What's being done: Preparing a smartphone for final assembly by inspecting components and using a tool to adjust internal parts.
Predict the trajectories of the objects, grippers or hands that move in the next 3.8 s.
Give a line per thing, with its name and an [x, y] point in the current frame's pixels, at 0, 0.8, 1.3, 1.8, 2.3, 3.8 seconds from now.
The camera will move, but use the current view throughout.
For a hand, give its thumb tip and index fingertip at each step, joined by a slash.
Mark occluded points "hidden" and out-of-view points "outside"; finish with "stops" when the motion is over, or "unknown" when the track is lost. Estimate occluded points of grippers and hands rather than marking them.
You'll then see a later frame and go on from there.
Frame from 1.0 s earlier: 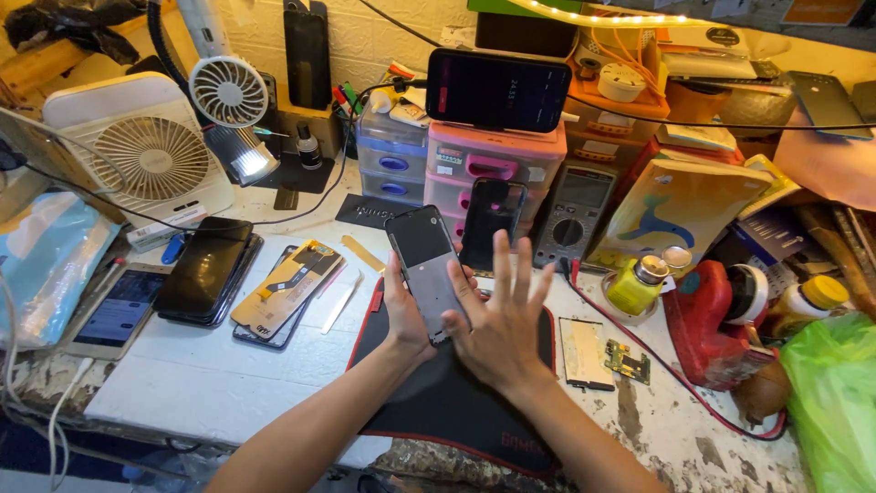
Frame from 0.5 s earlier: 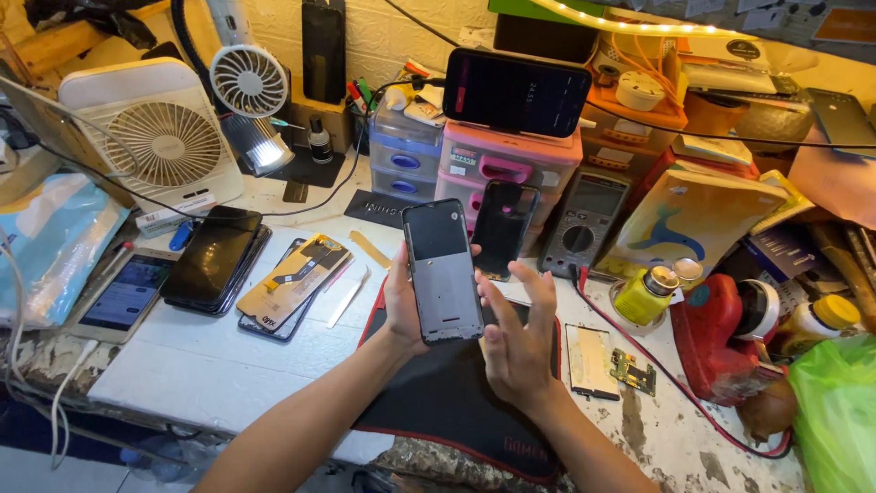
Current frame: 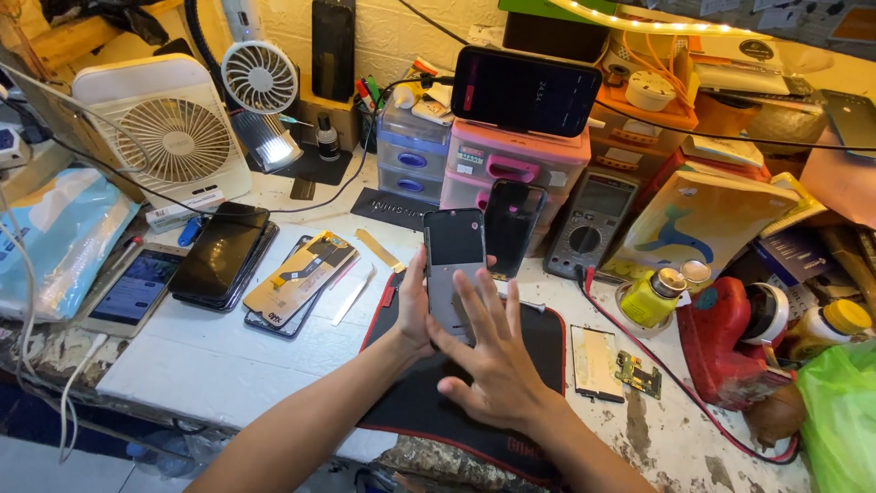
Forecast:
smartphone with exposed grey and black panel: [457, 274] [466, 282] [453, 269] [451, 273] [463, 277] [424, 244]
left hand: [420, 246]/[482, 251] [436, 253]/[487, 260] [418, 245]/[480, 254] [415, 242]/[483, 256] [424, 246]/[484, 254] [397, 211]/[460, 230]
right hand: [440, 385]/[422, 323] [442, 355]/[459, 286] [432, 393]/[439, 302] [465, 353]/[459, 306] [423, 364]/[448, 285] [579, 294]/[564, 284]

